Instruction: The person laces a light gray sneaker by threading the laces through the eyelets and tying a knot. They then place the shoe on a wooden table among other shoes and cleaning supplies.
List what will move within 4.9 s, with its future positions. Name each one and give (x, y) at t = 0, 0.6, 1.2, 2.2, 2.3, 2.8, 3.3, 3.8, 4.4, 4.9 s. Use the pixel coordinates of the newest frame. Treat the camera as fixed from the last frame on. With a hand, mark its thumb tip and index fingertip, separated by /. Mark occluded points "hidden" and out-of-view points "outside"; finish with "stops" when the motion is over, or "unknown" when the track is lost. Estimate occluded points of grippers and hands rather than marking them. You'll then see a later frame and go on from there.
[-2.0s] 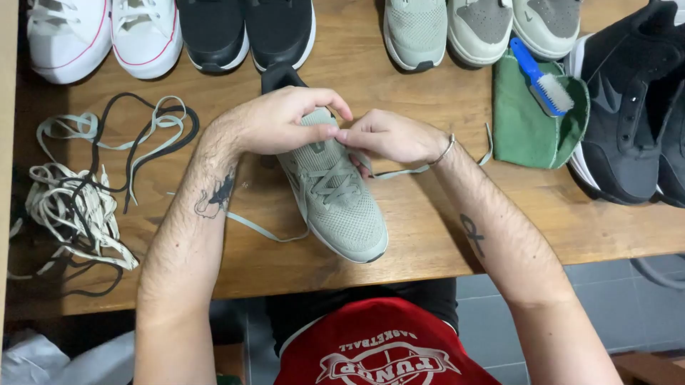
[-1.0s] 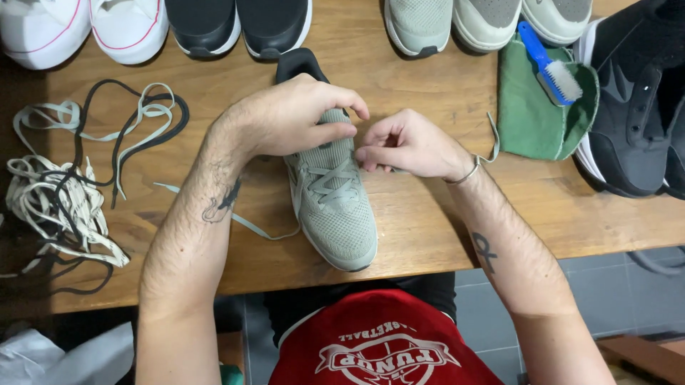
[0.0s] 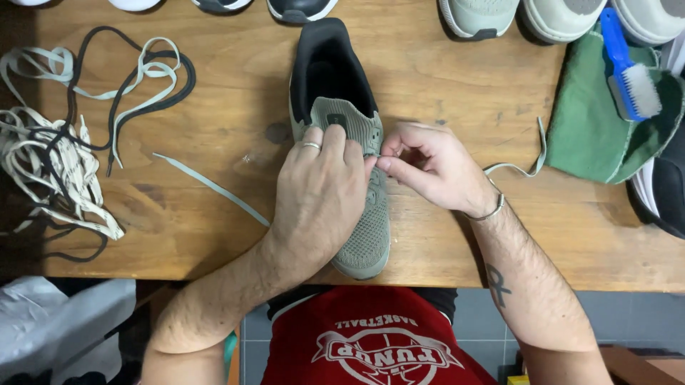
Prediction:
light gray knit sneaker: (342, 155) (342, 160) (344, 160) (333, 180) (332, 181) (333, 183) (345, 208) (358, 195) (346, 184) (351, 195)
light gray shoelace: (370, 166) (359, 178) (370, 176) (342, 196) (341, 198) (336, 212) (343, 229) (356, 217) (351, 205) (359, 208)
left hand: (374, 158)/(349, 167) (353, 170)/(338, 182) (380, 187)/(380, 149) (383, 139)/(366, 128) (382, 166)/(347, 142) (348, 192)/(340, 153) (353, 214)/(305, 182) (362, 187)/(305, 166) (357, 143)/(351, 126) (391, 157)/(413, 152)
right hand: (377, 162)/(389, 165) (367, 170)/(371, 177) (395, 177)/(401, 187) (388, 184)/(386, 187) (386, 183)/(389, 189) (369, 188)/(374, 184) (373, 208)/(398, 214) (375, 178)/(415, 188) (385, 185)/(386, 201) (396, 198)/(397, 208)

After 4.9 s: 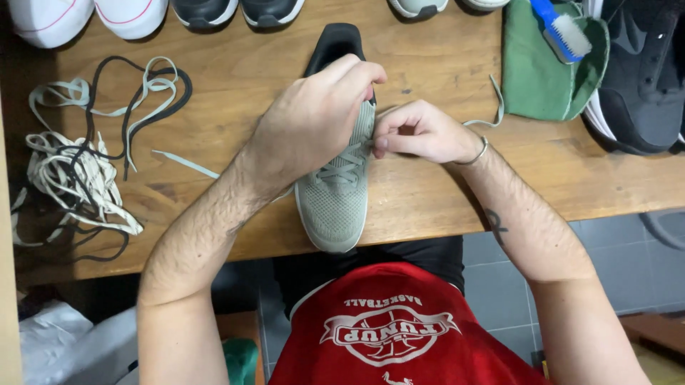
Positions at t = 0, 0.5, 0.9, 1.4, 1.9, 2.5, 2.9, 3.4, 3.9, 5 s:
light gray shoelace: (347, 160) (387, 150) (431, 161) (421, 152) (446, 176) (435, 159) (437, 163) (435, 163) (434, 165) (361, 147)
left hand: (359, 91)/(375, 84) (397, 134)/(400, 124) (434, 161)/(423, 159) (392, 132)/(379, 144) (450, 172)/(432, 175) (411, 139)/(391, 142) (405, 143)/(387, 145) (401, 141)/(382, 146) (402, 141)/(383, 146) (343, 118)/(310, 95)
right hand: (376, 145)/(379, 156) (396, 154)/(396, 163) (435, 161)/(433, 172) (455, 171)/(452, 185) (450, 178)/(447, 191) (493, 185)/(482, 198) (541, 218)/(525, 227) (560, 230)/(522, 221) (520, 215)/(548, 182) (534, 159)/(543, 139)

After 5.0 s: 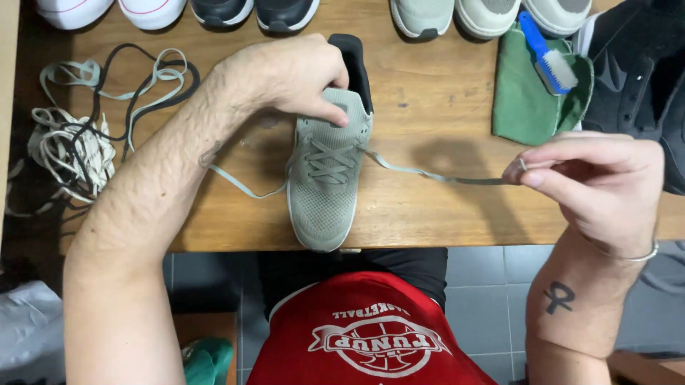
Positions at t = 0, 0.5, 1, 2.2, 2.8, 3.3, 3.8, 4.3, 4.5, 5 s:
light gray knit sneaker: (330, 148) (329, 149) (330, 150) (381, 152) (379, 137) (381, 137) (384, 135) (387, 136) stops
light gray shoelace: (359, 153) (363, 155) (367, 157) (388, 156) (387, 122) (392, 123) (400, 121) (405, 121) (404, 121) (411, 122)
left hand: (344, 125)/(314, 99) (343, 123)/(309, 103) (347, 124)/(309, 103) (379, 127)/(349, 117) (384, 139)/(359, 149) (366, 138)/(352, 147) (364, 137)/(355, 148) (357, 140)/(359, 148) (359, 148)/(363, 150) (360, 151)/(355, 145)

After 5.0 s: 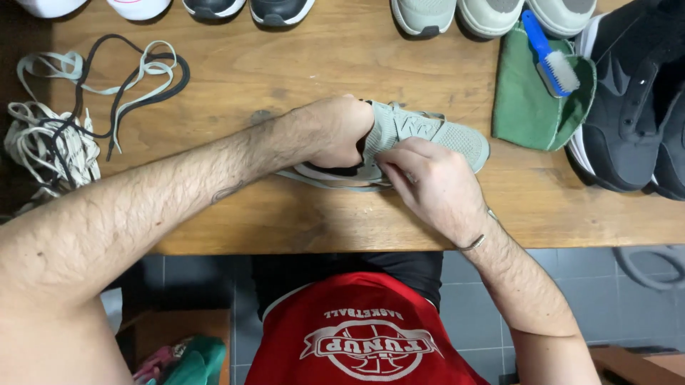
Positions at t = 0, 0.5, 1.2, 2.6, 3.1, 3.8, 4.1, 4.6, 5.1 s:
light gray knit sneaker: (385, 143) (386, 142) (389, 142) (394, 145) (395, 146) (392, 129) (380, 119) (382, 126) (386, 129)
light gray shoelace: (409, 128) (409, 125) (413, 124) (416, 125) (420, 124) (407, 120) (392, 110) (398, 118) (400, 122)
left hand: (356, 155)/(351, 149) (356, 154)/(351, 149) (351, 152)/(344, 151) (350, 160)/(362, 165) (356, 160)/(361, 166) (361, 153)/(342, 164) (357, 141)/(344, 154) (356, 156)/(352, 166) (363, 159)/(361, 169)

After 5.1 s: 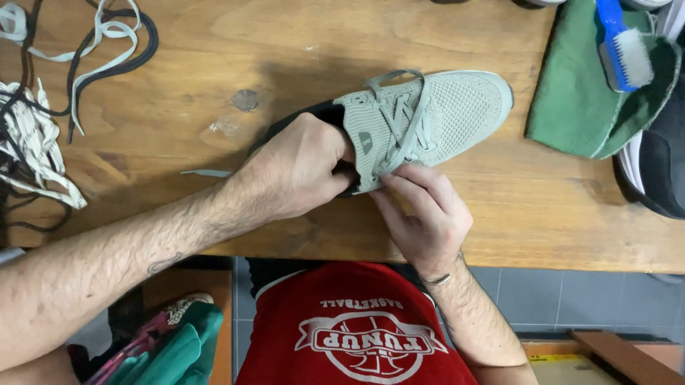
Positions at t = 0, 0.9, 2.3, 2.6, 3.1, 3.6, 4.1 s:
left hand: (355, 168)/(353, 177) (346, 191)/(332, 202) (345, 179)/(340, 190) (342, 174)/(333, 187) (341, 167)/(338, 177) (344, 164)/(347, 175) (345, 170)/(335, 174)

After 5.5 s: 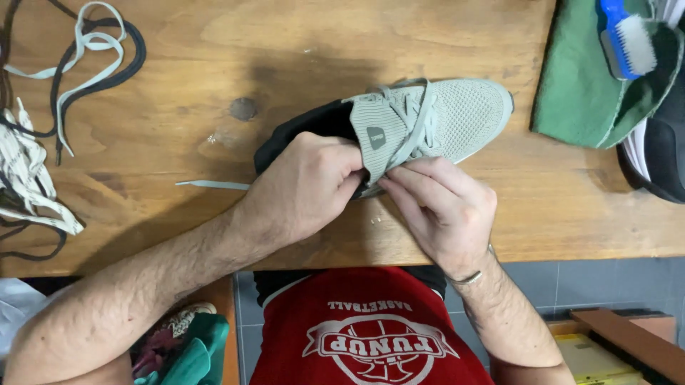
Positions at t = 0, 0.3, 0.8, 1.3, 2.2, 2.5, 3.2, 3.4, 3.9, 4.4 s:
light gray knit sneaker: (387, 137) (384, 124) (386, 131) (388, 145) (369, 108) (372, 117) (374, 116) (376, 112) (368, 168) (386, 150)
light gray shoelace: (414, 127) (408, 118) (409, 127) (381, 169) (377, 135) (377, 142) (383, 145) (386, 144) (364, 182) (405, 172)
left hand: (356, 168)/(351, 178) (350, 171)/(330, 184) (372, 131)/(336, 171) (349, 112)/(332, 142) (337, 122)/(334, 91) (355, 145)/(352, 112) (348, 138)/(343, 115) (347, 140)/(340, 115) (349, 124)/(352, 136) (400, 136)/(408, 136)
right hand: (382, 177)/(389, 170) (384, 176)/(392, 171) (386, 217)/(385, 214) (385, 342)/(371, 341) (369, 188)/(377, 173) (354, 180)/(357, 179) (359, 191)/(360, 194) (360, 194)/(364, 193) (417, 161)/(409, 134) (423, 145)/(430, 131)

